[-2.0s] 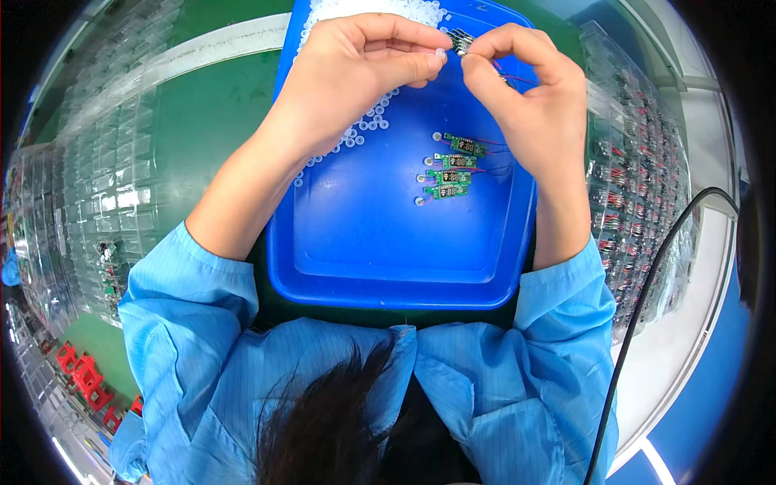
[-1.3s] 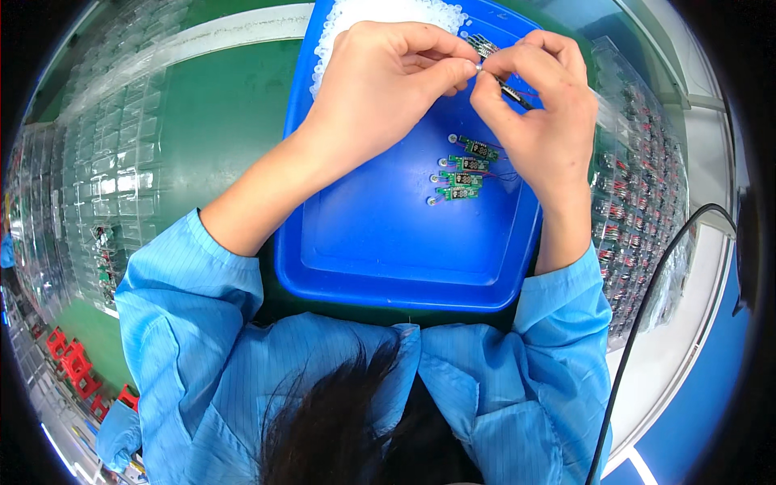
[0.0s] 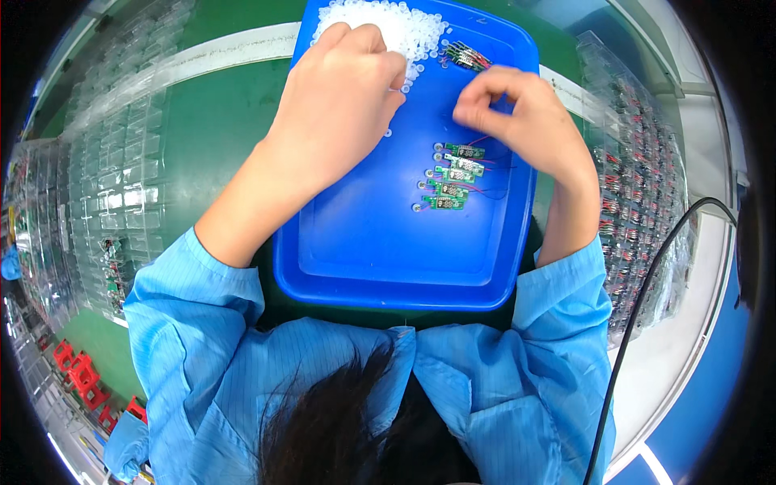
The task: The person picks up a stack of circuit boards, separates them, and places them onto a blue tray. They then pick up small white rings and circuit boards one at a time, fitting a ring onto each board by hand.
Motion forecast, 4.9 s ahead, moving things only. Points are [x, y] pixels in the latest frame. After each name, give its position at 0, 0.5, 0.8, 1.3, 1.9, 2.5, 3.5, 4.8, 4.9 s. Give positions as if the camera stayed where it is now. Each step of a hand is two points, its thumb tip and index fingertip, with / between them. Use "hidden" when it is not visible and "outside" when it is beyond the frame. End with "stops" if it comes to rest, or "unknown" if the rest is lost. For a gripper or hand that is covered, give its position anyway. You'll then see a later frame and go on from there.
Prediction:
stack of green circuit boards: [467, 57] [463, 65] [461, 80] [476, 86] hidden hidden hidden hidden hidden
small green circuit board with wires: hidden hidden hidden [478, 126] [444, 131] [463, 153] stops
small green circuit board with wires: hidden hidden hidden hidden [468, 118] [483, 113] [477, 94] [493, 90] [493, 90]
left hand: [389, 90]/[392, 81] [385, 104]/[388, 97] [383, 99]/[390, 92] [451, 35]/[446, 35] [430, 87]/[437, 77] [436, 145]/[444, 140] [435, 76]/[439, 64] [436, 77]/[448, 58] [437, 78]/[449, 59]
right hand: [462, 114]/[470, 104] [473, 74]/[473, 58] [476, 67]/[476, 54] [468, 87]/[474, 68] [477, 105]/[471, 86] [480, 121]/[479, 102] [464, 64]/[440, 87] [463, 76]/[469, 73] [463, 78]/[469, 74]

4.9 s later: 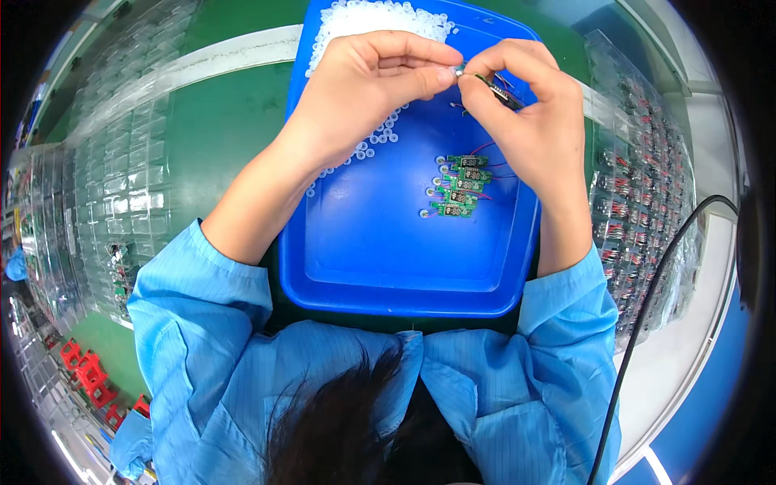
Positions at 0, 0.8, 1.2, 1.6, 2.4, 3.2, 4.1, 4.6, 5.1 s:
small green circuit board with wires: [503, 93] [500, 80] [481, 70] [462, 159] [472, 159] stops
small green circuit board with wires: hidden hidden hidden hidden [466, 71] [513, 85] [499, 95] [498, 84] [479, 75]
small white ring: [456, 70] [456, 63] [463, 68] [440, 159] stops
left hand: [445, 81]/[457, 61] [451, 76]/[454, 58] [451, 73]/[455, 62] [417, 74]/[425, 62] [432, 70]/[432, 71] [447, 90]/[453, 75] [454, 83]/[463, 64] [450, 75]/[456, 56] [448, 89]/[454, 80]
right hand: [472, 81]/[478, 77] [470, 72]/[472, 60] [472, 76]/[478, 60] [471, 157]/[478, 146] [479, 82]/[471, 69] [473, 83]/[471, 82] [476, 79]/[481, 73] [475, 72]/[477, 61] [466, 85]/[475, 78]

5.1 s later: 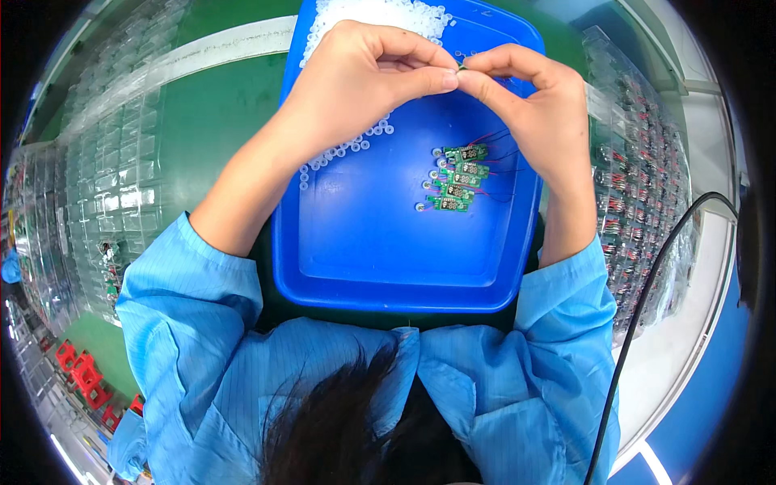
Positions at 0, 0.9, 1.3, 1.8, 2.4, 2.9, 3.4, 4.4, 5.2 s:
small green circuit board with wires: [475, 69] [469, 127] [466, 153] stops
small green circuit board with wires: hidden [477, 74] [516, 72] [497, 86] [484, 63] [506, 85] [509, 87] [498, 86] [516, 88]
small white ring: [458, 73] [437, 153] stops
left hand: [445, 83]/[450, 74] [446, 46]/[450, 43] [448, 65]/[450, 55] [443, 77]/[446, 72] [438, 63]/[455, 50] [443, 71]/[452, 48] [449, 71]/[454, 48] [442, 58]/[457, 51] [454, 68]/[461, 53]
right hand: [462, 80]/[471, 72] [492, 54]/[495, 42] [486, 68]/[487, 71] [468, 74]/[472, 63] [474, 66]/[474, 68] [472, 72]/[481, 71] [477, 73]/[484, 67] [467, 78]/[469, 67] [478, 69]/[485, 64]

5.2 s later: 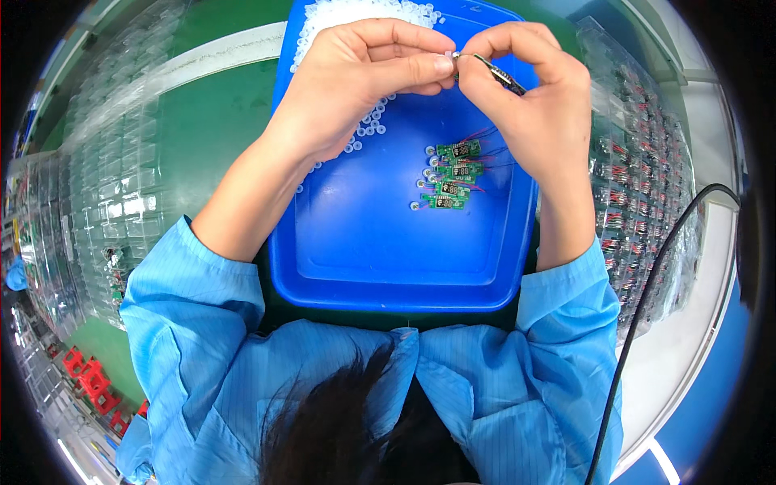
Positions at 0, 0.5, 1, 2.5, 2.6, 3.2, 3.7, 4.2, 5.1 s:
small green circuit board with wires: [506, 80] [502, 77] [470, 70] [459, 149] stops
small green circuit board with wires: hidden hidden hidden [488, 55] [511, 44] [488, 82] [476, 47] [493, 79] [479, 59]
small white ring: [450, 55] [457, 58] [445, 53] [430, 151] stops
left hand: [440, 63]/[449, 48] [446, 69]/[451, 49] [442, 71]/[448, 50] [410, 48]/[415, 41] [417, 59]/[422, 51] [432, 82]/[434, 73] [424, 58]/[439, 45] [438, 70]/[444, 54] [436, 70]/[446, 51]
right hand: [466, 63]/[473, 58] [473, 67]/[475, 57] [464, 55]/[468, 44] [482, 62]/[486, 45] [490, 45]/[495, 32] [462, 79]/[467, 71] [466, 57]/[467, 57] [462, 66]/[463, 57] [459, 59]/[468, 48]

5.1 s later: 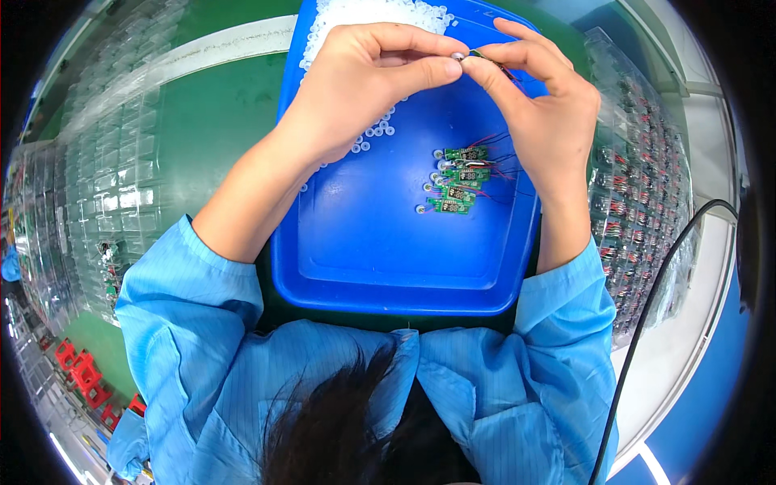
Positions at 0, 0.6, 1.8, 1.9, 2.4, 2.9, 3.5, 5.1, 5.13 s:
small green circuit board with wires: [495, 65] [481, 61] [467, 153] stops
small green circuit board with wires: [478, 68] [478, 68] [478, 68] [480, 65] [463, 61] [466, 73] [522, 81] [506, 70] [508, 71]
small white ring: [457, 57] [458, 59] [437, 154] stops
left hand: [450, 73]/[460, 55] [450, 70]/[457, 61] [414, 83]/[410, 80] [421, 81]/[414, 81] [426, 71]/[431, 66] [437, 75]/[433, 67] [444, 62]/[451, 44] stops
right hand: [473, 64]/[482, 54] [474, 73]/[482, 67] [482, 67]/[483, 52] [479, 64]/[477, 47] [466, 72]/[459, 56] [460, 79]/[455, 76] [481, 65]/[485, 63] [469, 65]/[475, 54] [467, 65]/[474, 54]

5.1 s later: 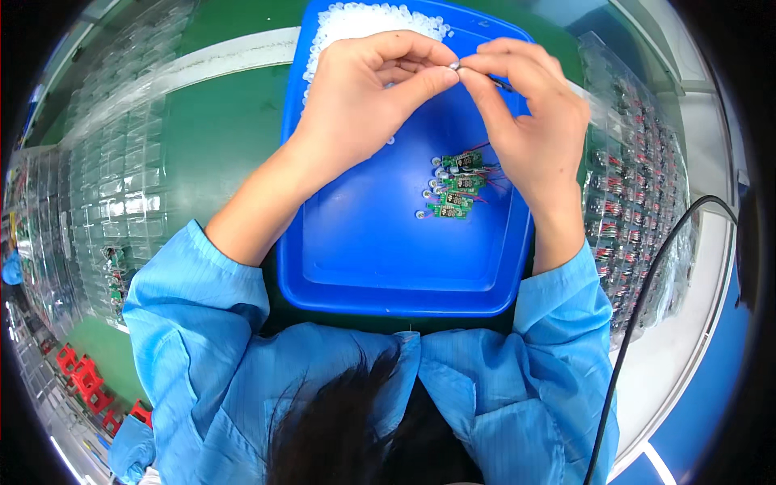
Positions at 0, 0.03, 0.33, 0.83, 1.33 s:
small green circuit board with wires: [497, 82] [498, 83] [479, 65] [470, 140] hidden
small white ring: [453, 67] [455, 66] [458, 69] [451, 135] hidden
left hand: [445, 76]/[451, 57] [444, 77]/[451, 57] [444, 83]/[449, 64] [444, 142]/[452, 108] [445, 181]/[502, 102]
right hand: [465, 74]/[471, 64] [464, 74]/[470, 64] [470, 73]/[477, 64] [468, 137]/[475, 131] [502, 117]/[488, 106]

